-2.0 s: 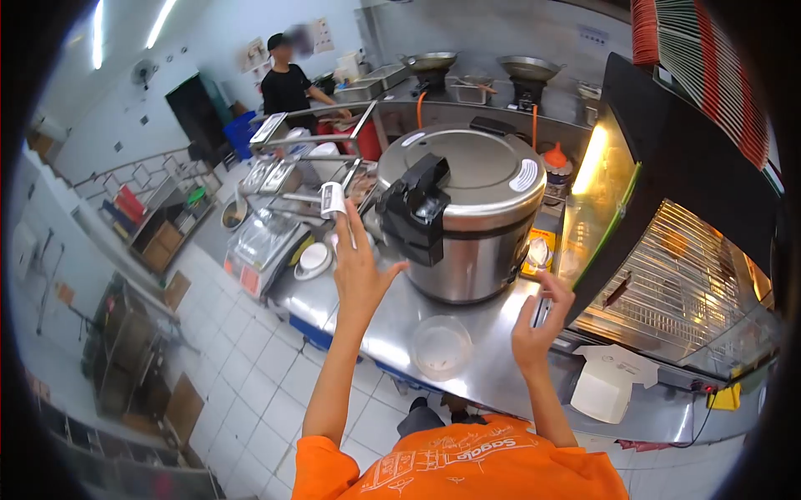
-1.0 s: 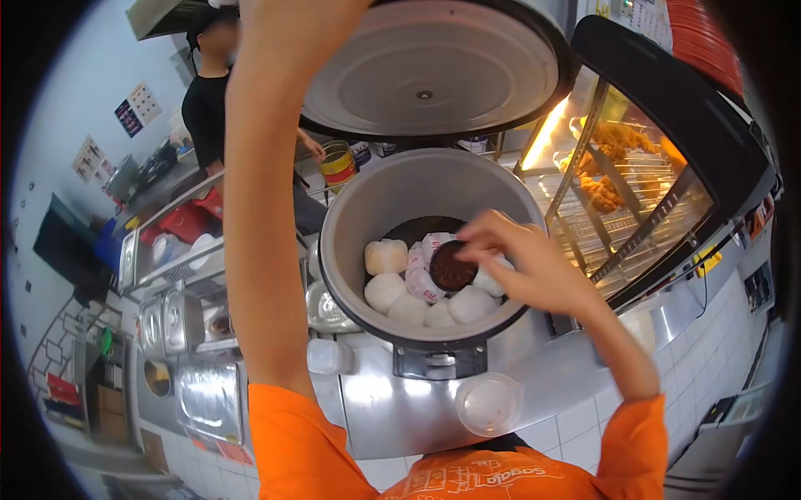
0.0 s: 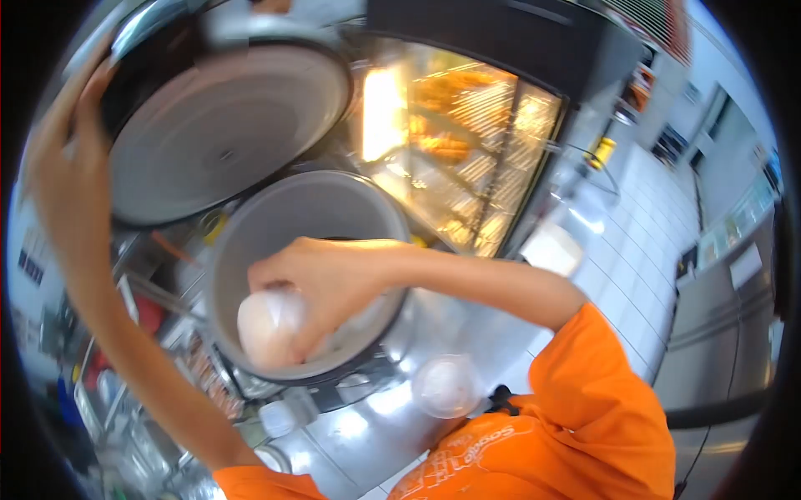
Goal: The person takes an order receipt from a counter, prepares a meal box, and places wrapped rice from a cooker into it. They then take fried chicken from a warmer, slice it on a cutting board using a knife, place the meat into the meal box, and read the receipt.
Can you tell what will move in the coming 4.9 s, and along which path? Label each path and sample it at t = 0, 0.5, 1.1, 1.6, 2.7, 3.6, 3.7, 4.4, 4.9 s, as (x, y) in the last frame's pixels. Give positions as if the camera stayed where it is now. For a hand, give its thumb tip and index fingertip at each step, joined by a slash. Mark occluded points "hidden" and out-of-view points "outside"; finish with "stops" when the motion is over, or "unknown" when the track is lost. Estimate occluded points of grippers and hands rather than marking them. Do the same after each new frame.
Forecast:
paper order receipt with pink marker: hidden (246, 476) (561, 312) (549, 249) (559, 198) (613, 143) (616, 140) (627, 133) (646, 143)
rice cooker lid: (225, 131) (307, 245) (377, 246) stops
wrapped rice ball: (272, 327) (590, 251) hidden hidden (675, 172) hidden hidden (622, 130) (622, 130)
paper meal box: (552, 250) (552, 250) (561, 247) (587, 231) (674, 169) (628, 126) (620, 123) stops
sliding glass warmer door: (535, 153) (535, 153) (535, 153) (537, 150) (547, 130) hidden hidden hidden hidden
left hand: (96, 90)/(98, 67) (316, 404)/(232, 451) (546, 271)/(537, 262) (534, 209)/(525, 223) (560, 161)/(537, 169) (618, 134)/(611, 137) (621, 132)/(614, 135) (630, 132)/(626, 132) (643, 139)/(643, 142)
right hand: (309, 358)/(281, 304) (582, 250)/(581, 238) (535, 288)/(543, 251) (589, 270)/(577, 245) (671, 179)/(670, 165) (628, 138)/(625, 123) (624, 138)/(620, 122) (597, 88)/(595, 82) (607, 78)/(603, 72)

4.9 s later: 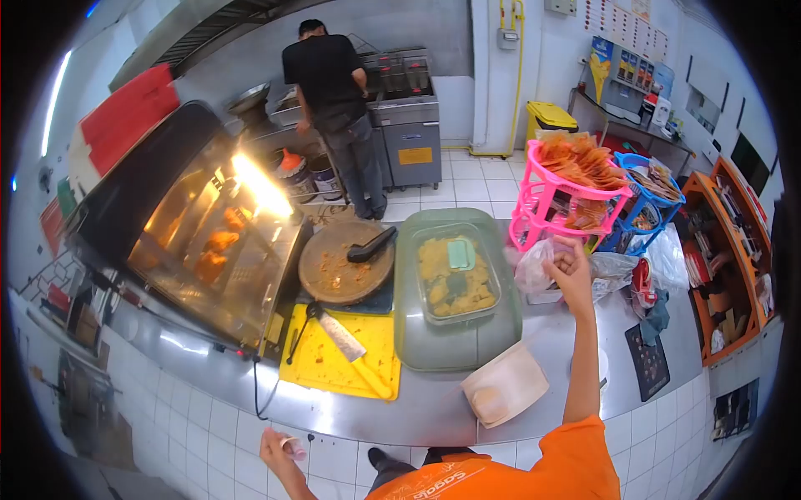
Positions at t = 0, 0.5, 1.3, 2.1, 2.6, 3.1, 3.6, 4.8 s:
paper order receipt with pink marker: (292, 446) (194, 451) (129, 389) (125, 335) (125, 334) (130, 345) (148, 371) (136, 341)
clear plastic bag: (536, 265) (203, 438) (122, 363) (113, 247) (110, 263) (108, 282) (106, 304) hidden
left hand: (272, 429)/(283, 436) (202, 445)/(193, 436) (130, 383)/(126, 385) (126, 329)/(126, 327) (125, 328)/(127, 326) (130, 339)/(132, 337) (146, 361)/(151, 359) (137, 331)/(141, 330)
right hand: (544, 266)/(554, 241) (206, 435)/(195, 407) (120, 345)/(120, 348) (110, 250)/(106, 233) (129, 227)/(132, 215) (120, 220)/(127, 214) (101, 294)/(106, 291) (135, 225)/(134, 216)

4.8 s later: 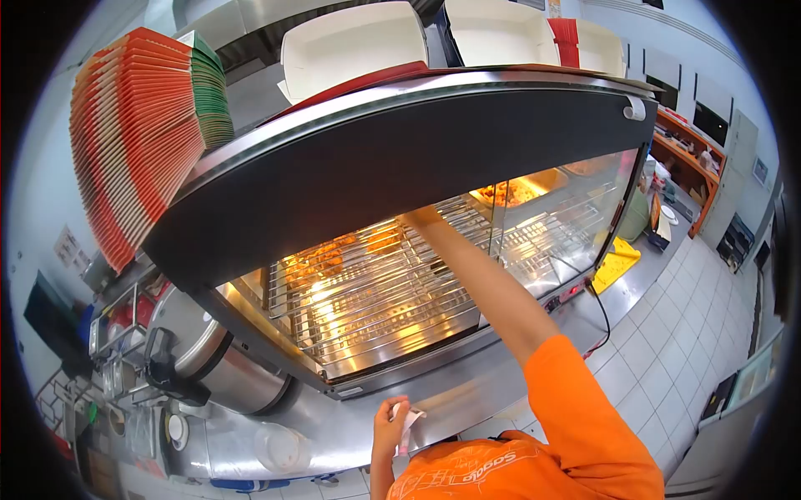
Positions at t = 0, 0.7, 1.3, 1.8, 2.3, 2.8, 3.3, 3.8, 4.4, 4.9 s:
paper order receipt with pink marker: (408, 425) (442, 406) (503, 316) (394, 359) (285, 376) (563, 384) (607, 273) (627, 266) hidden hidden
clear plastic bag: hidden (413, 221) (695, 317) (681, 302) (630, 260) (615, 218) (627, 239) (648, 246) (641, 252) (641, 244)
sliding glass warmer door: (557, 225) (557, 225) (515, 237) (464, 259) (436, 271) hidden hidden hidden hidden hidden
fried chicken fillet: hidden (393, 230) (692, 303) (678, 290) (628, 258) (613, 240) (604, 248) (622, 245) stops
yellow-handled knife: (610, 247) (610, 247) (610, 247) (610, 247) (610, 247) (610, 247) (614, 237) (629, 242) (626, 251) (626, 241)
left hand: (406, 404)/(405, 399) (449, 387)/(449, 381) (486, 293)/(499, 272) (374, 341)/(368, 314) (269, 366)/(280, 378) (545, 364)/(537, 359) (604, 262)/(590, 258) (623, 256)/(613, 254) (601, 251)/(601, 229) (602, 240)/(602, 218)
right hand: (399, 190)/(398, 174) (404, 227)/(399, 210) (694, 319)/(697, 311) (679, 303)/(681, 297) (629, 260)/(629, 257) (619, 229)/(619, 216) (635, 246)/(631, 238) (653, 250)/(648, 247) (646, 257)/(644, 255) (647, 249)/(644, 245)

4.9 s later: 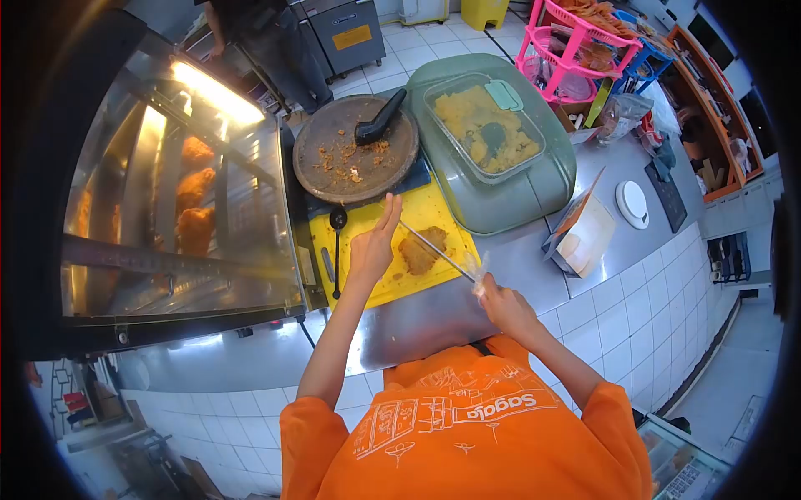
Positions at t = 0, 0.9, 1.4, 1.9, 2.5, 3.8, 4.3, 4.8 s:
clear plastic bag: (478, 278) (484, 273) (487, 262) (488, 267) (469, 281) (474, 285) (469, 281) (466, 283)
yellow-handled knife: (444, 255) (451, 250) (454, 246) (452, 246) (438, 266) (435, 266) stops
left hand: (380, 242)/(398, 198) (388, 239)/(409, 196) (394, 236)/(413, 196) (383, 230)/(403, 190) (378, 259)/(391, 216) (375, 263)/(378, 214) stops
right hand: (480, 296)/(486, 280) (488, 292)/(493, 277) (490, 282)/(497, 271) (491, 285)/(492, 269) (475, 301)/(477, 288) (480, 301)/(478, 283) (476, 298)/(476, 282) (469, 293)/(470, 280)

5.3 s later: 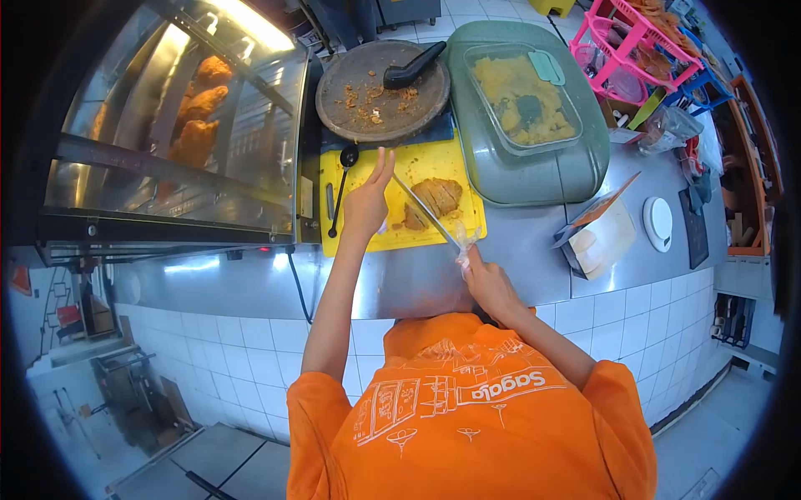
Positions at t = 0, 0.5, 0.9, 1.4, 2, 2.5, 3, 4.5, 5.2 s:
paper order receipt with pink marker: (382, 227) (383, 234) (378, 238) (378, 241) (371, 309) (382, 303) (373, 300) (368, 298) (374, 269)
clear plastic bag: (463, 247) (448, 251) (450, 247) (465, 210) (426, 130) (418, 213) (434, 193) (374, 215) (415, 166)
yellow-handled knife: (433, 219) (422, 223) (421, 222) (422, 171) (397, 106) (410, 119) (410, 119) (410, 119) (372, 134)
left hand: (374, 200)/(392, 155) (376, 206)/(388, 164) (371, 209)/(382, 165) (366, 206)/(362, 167) (360, 275)/(356, 256) (370, 268)/(369, 252) (365, 262)/(365, 247) (355, 264)/(352, 260) (370, 237)/(361, 237)
right hand: (464, 267)/(467, 252) (447, 271)/(454, 263) (451, 269)/(458, 257) (464, 234)/(472, 207) (440, 148)/(436, 127) (433, 225)/(425, 209) (436, 216)/(440, 193) (383, 220)/(386, 198) (432, 193)/(434, 173)

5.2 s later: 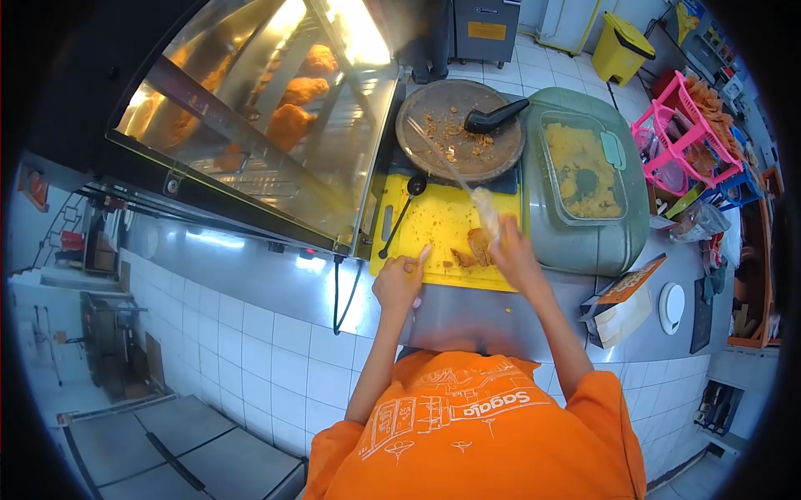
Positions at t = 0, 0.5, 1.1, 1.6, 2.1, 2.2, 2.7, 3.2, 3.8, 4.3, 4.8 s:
paper order receipt with pink marker: (417, 299) (420, 297) (421, 298) (421, 302) (429, 288) (428, 285) (419, 382) outside (289, 346) (287, 316) (307, 305)
clear plastic bag: (486, 215) (464, 291) (468, 293) (499, 254) (492, 191) (492, 189) (538, 149) (501, 242) (440, 258) (486, 243) (483, 258)
fried chicken fillet: (479, 246) (479, 246) (479, 246) (479, 246) (479, 246) (479, 246) (479, 246) (479, 246) (479, 246) (488, 252) (489, 265)
yellow-handled knife: (457, 175) (435, 261) (439, 265) (468, 218) (471, 162) (469, 155) (478, 167) stops
left hand: (421, 268)/(412, 266) (423, 268)/(416, 265) (428, 270)/(422, 266) (429, 270)/(415, 268) (439, 256)/(429, 253) (438, 256)/(428, 254) (467, 367)/(468, 344) outside (253, 312)/(276, 304) (273, 282)/(295, 274) (302, 265)/(322, 257)
right hand: (494, 243)/(500, 226) (472, 313)/(474, 298) (473, 315)/(478, 306) (503, 279)/(509, 263) (498, 209)/(504, 188) (495, 204)/(501, 183) (532, 177)/(546, 163) (488, 263)/(507, 239) (425, 272)/(421, 260) (466, 253)/(484, 227) (475, 265)/(482, 241)

